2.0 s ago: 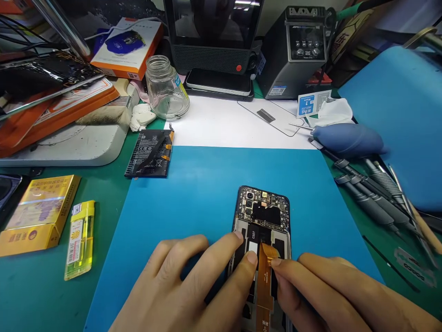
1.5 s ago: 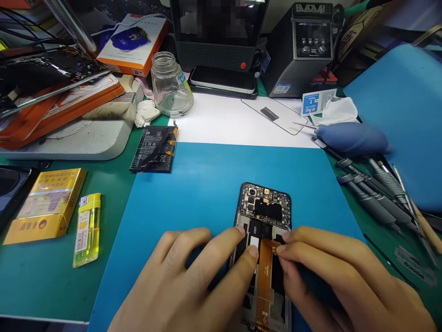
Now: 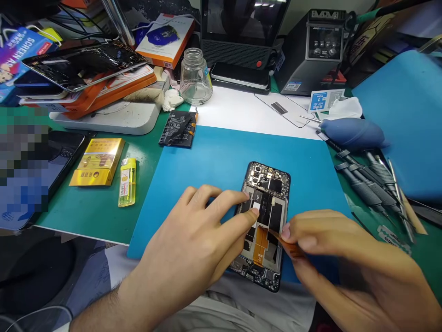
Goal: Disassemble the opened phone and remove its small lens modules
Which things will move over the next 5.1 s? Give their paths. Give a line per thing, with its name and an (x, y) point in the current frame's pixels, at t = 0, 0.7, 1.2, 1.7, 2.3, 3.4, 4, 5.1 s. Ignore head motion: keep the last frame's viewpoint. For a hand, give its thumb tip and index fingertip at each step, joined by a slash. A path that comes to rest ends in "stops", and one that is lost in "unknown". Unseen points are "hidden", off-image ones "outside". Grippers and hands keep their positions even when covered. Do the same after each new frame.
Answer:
opened black smartphone: (262, 226) (262, 224) (263, 225) (262, 225) (262, 224) (263, 225) (283, 240) (283, 240)
orange flex ribbon cable: (271, 236) (278, 238) (281, 256) (285, 264) (289, 274) (340, 291) hidden (240, 105)
left hand: (240, 225)/(256, 212) (239, 222)/(254, 212) (241, 221)/(252, 213) (239, 222)/(254, 212) (241, 224)/(254, 212) (242, 226)/(256, 214) (342, 276)/(346, 266) (234, 110)/(230, 91)
right hand: (293, 243)/(296, 247) (278, 237)/(275, 222) (287, 265)/(284, 271) unknown

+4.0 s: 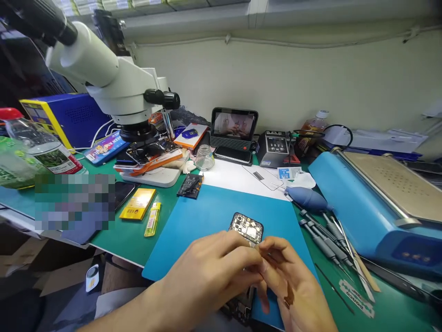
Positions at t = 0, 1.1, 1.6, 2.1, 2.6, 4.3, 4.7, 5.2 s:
left hand: (261, 275)/(262, 268) (222, 179)/(220, 169) (244, 329)/(222, 257) (244, 309)/(225, 245) (226, 284)/(227, 265) (224, 282)/(225, 253) (218, 263)/(222, 241) (198, 197)/(205, 183)

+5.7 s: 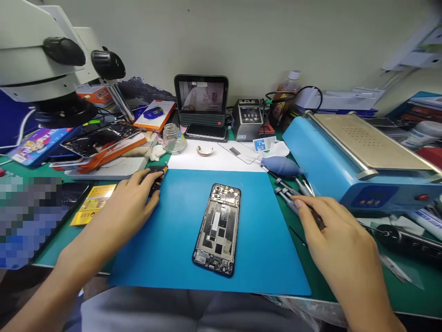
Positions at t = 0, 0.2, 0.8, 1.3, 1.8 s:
opened black smartphone: (218, 229) (218, 229) (220, 227) (211, 222) (202, 216)
gray precision screwdriver: (307, 209) (294, 204) (290, 209) (286, 216) (285, 214)
left hand: (159, 185)/(162, 170) (160, 187)/(158, 168) (240, 269)/(215, 212) (204, 252)/(206, 206) (181, 240)/(183, 206)
right hand: (299, 203)/(292, 202) (282, 198)/(287, 198) (277, 203)/(289, 199) (272, 211)/(280, 206) (272, 211)/(279, 200)

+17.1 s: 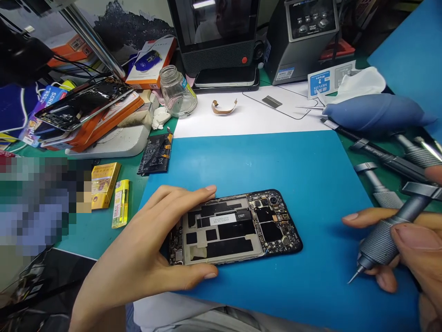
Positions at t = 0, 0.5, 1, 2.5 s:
opened black smartphone: (233, 227) (233, 226) (244, 236) (234, 242)
left hand: (213, 258)/(215, 189) (216, 263)/(216, 190) (211, 260)/(221, 207) (218, 210)/(212, 223)

